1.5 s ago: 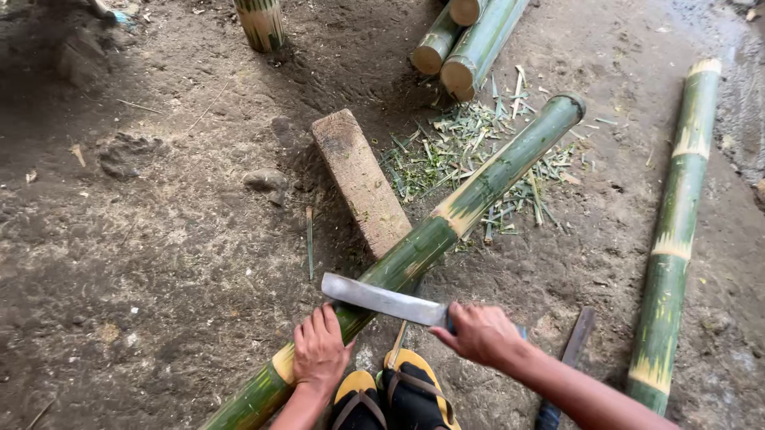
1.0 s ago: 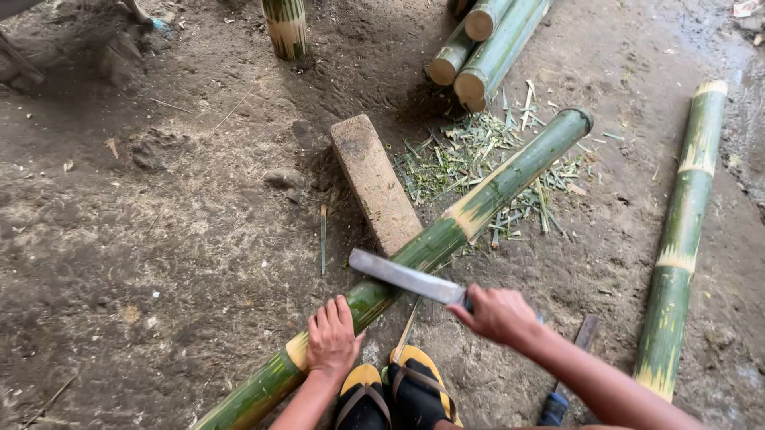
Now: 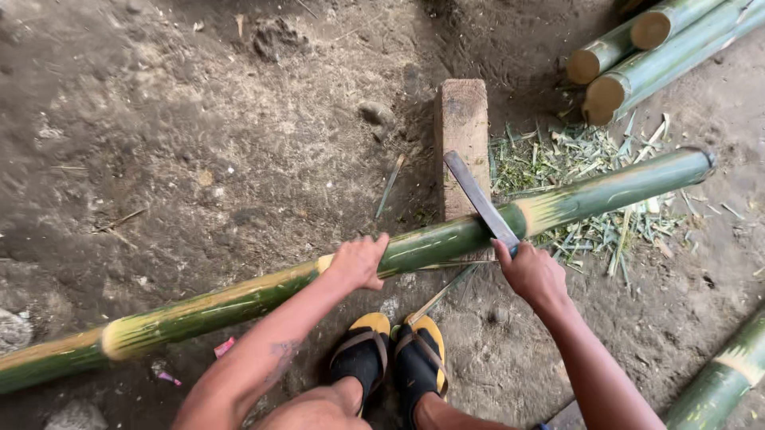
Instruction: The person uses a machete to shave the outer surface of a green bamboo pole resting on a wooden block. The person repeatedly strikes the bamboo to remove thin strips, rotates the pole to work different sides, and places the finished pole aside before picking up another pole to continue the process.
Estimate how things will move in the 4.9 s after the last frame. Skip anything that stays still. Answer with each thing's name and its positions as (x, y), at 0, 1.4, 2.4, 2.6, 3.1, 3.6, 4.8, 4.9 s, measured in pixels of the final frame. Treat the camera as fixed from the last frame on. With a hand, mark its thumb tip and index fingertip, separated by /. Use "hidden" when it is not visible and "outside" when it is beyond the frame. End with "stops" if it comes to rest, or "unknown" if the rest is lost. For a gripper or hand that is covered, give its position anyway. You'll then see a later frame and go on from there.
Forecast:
long green bamboo pole: (311, 277) (311, 274) (341, 261) (381, 253) (385, 252) (381, 250) stops
machete with shiny blade and dark handle: (490, 215) (491, 230) (496, 229) (441, 257) (482, 235) (500, 233) (450, 262) (483, 242)
left hand: (378, 285)/(380, 238) (288, 301)/(285, 266) (392, 277)/(376, 229) (397, 272)/(377, 235) (395, 273)/(375, 239) (398, 274)/(376, 234) (397, 266)/(378, 236) (398, 267)/(377, 233)
right hand: (496, 245)/(518, 264) (493, 255)/(514, 272) (491, 262)/(507, 281) (469, 271)/(488, 289) (503, 261)/(515, 282) (508, 260)/(517, 284) (482, 282)/(500, 294) (498, 264)/(512, 281)

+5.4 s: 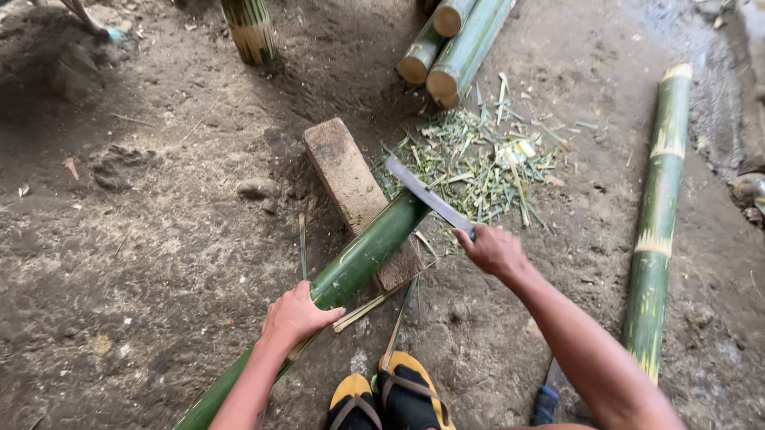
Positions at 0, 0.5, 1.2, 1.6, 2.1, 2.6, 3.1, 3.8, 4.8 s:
long green bamboo pole: (313, 305) (319, 297) (327, 307) (324, 309) (322, 305) (322, 302) (323, 300) (336, 313) (334, 310)
machete with shiny blade and dark handle: (445, 210) (470, 183) (434, 208) (433, 209) (440, 207) (471, 186) (477, 187) (421, 236) (463, 191)
left hand: (340, 313)/(308, 291) (337, 311)/(302, 284) (349, 325)/(311, 300) (345, 326)/(309, 303) (341, 320)/(305, 296) (339, 321)/(303, 293) (336, 321)/(302, 296) (349, 339)/(313, 312) (351, 332)/(316, 311)
right hand: (447, 241)/(465, 255) (469, 212)/(484, 236) (440, 229)/(461, 246) (448, 241)/(465, 255) (444, 231)/(467, 245) (471, 215)/(487, 238) (474, 216)/(484, 231) (445, 258)/(454, 264) (477, 229)/(487, 239)

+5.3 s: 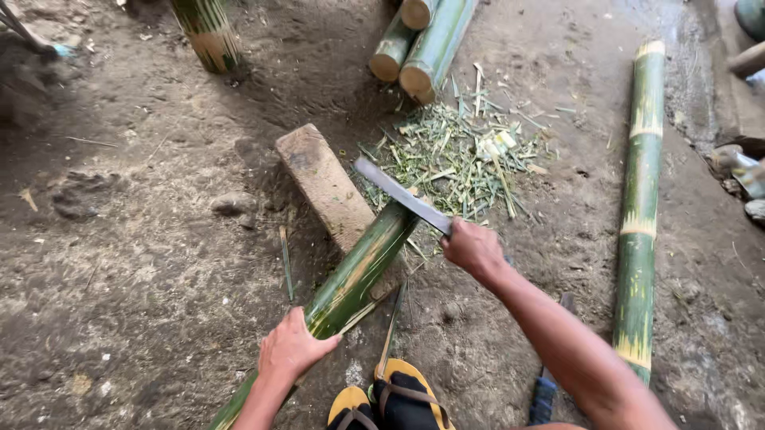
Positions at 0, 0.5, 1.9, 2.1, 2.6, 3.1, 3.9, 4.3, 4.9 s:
machete with shiny blade and dark handle: (423, 209) (457, 182) (415, 239) (456, 190) (477, 186) (367, 298) (459, 194) (448, 196) (441, 200)
right hand: (441, 246)/(449, 248) (472, 222)/(485, 226) (453, 254)/(461, 261) (477, 233)/(483, 240) (487, 225)/(503, 230) (415, 312)/(425, 302) (473, 231)/(483, 238) (463, 236)/(472, 243) (455, 237)/(466, 241)

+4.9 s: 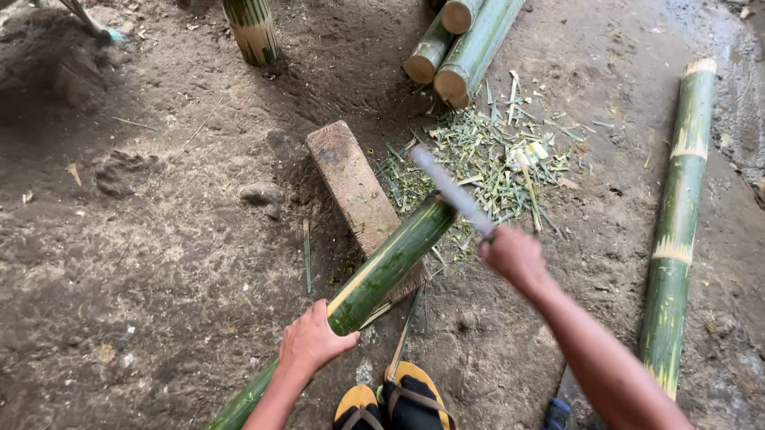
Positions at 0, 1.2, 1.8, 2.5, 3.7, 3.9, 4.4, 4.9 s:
machete with shiny blade and dark handle: (467, 207) (421, 254) (417, 256) (452, 217) (455, 217) (377, 308) stops
left hand: (355, 334)/(321, 300) (352, 339)/(317, 307) (353, 338)/(317, 314) (348, 336)/(314, 311) (343, 337)/(309, 305) (346, 341)/(309, 306) (342, 336)/(308, 307) (339, 335)/(310, 308)
right hand: (478, 245)/(489, 251) (444, 289)/(460, 285) (454, 283)/(461, 286) (475, 252)/(484, 259) (478, 260)/(488, 265) (424, 317)/(431, 306) (430, 301)/(435, 298) (427, 300)/(435, 296)

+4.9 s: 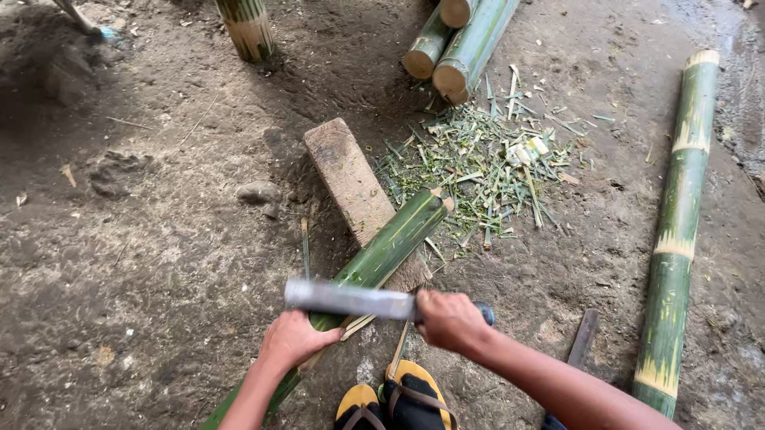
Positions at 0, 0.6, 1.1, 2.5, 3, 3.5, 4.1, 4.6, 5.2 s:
long green bamboo pole: (329, 313) (323, 312) (322, 307) (338, 314) (341, 314) (343, 307) stops
machete with shiny blade and dark handle: (380, 303) (426, 234) (429, 221) (446, 214) (454, 214) (418, 251) (395, 299) (394, 296) (476, 184)
left hand: (340, 334)/(311, 307) (338, 332)/(312, 309) (332, 325)/(315, 311) (350, 341)/(323, 315) (349, 341)/(324, 317) (345, 334)/(327, 319) stops
right hand: (429, 298)/(436, 294) (456, 256)/(462, 258) (455, 247)/(462, 253) (464, 255)/(475, 257) (474, 258)/(481, 263) (457, 271)/(465, 274) (446, 289)/(451, 286) (452, 286)/(454, 289) (485, 226)/(497, 232)

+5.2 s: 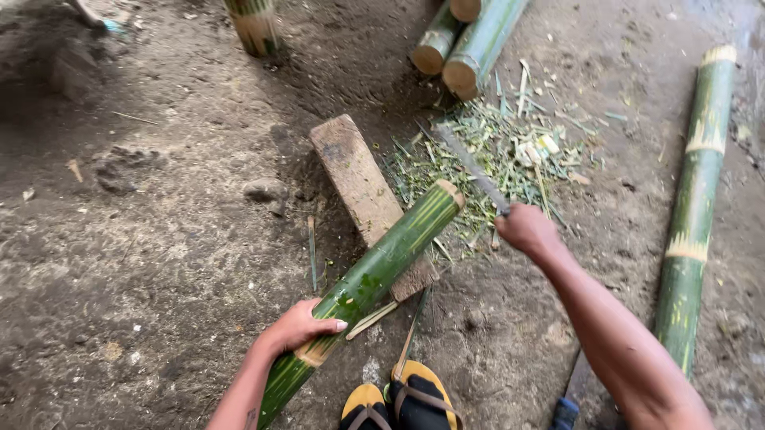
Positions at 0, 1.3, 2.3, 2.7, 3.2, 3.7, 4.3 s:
long green bamboo pole: (344, 307) (305, 329) outside (302, 337) (524, 208) (534, 158) (558, 117)
machete with shiny blade and dark handle: (485, 183) (466, 250) (460, 277) stops
left hand: (343, 326)/(334, 320) (332, 315)/(311, 307) outside (300, 379)/(275, 341) (388, 358)/(360, 294) (409, 332)/(383, 291) (560, 137)/(535, 128)
right hand: (494, 226)/(506, 232) (452, 283)/(471, 282) (265, 370)/(237, 342) (297, 412)/(303, 362) (477, 244)/(461, 241) (524, 171)/(518, 174) (473, 226)/(485, 211)

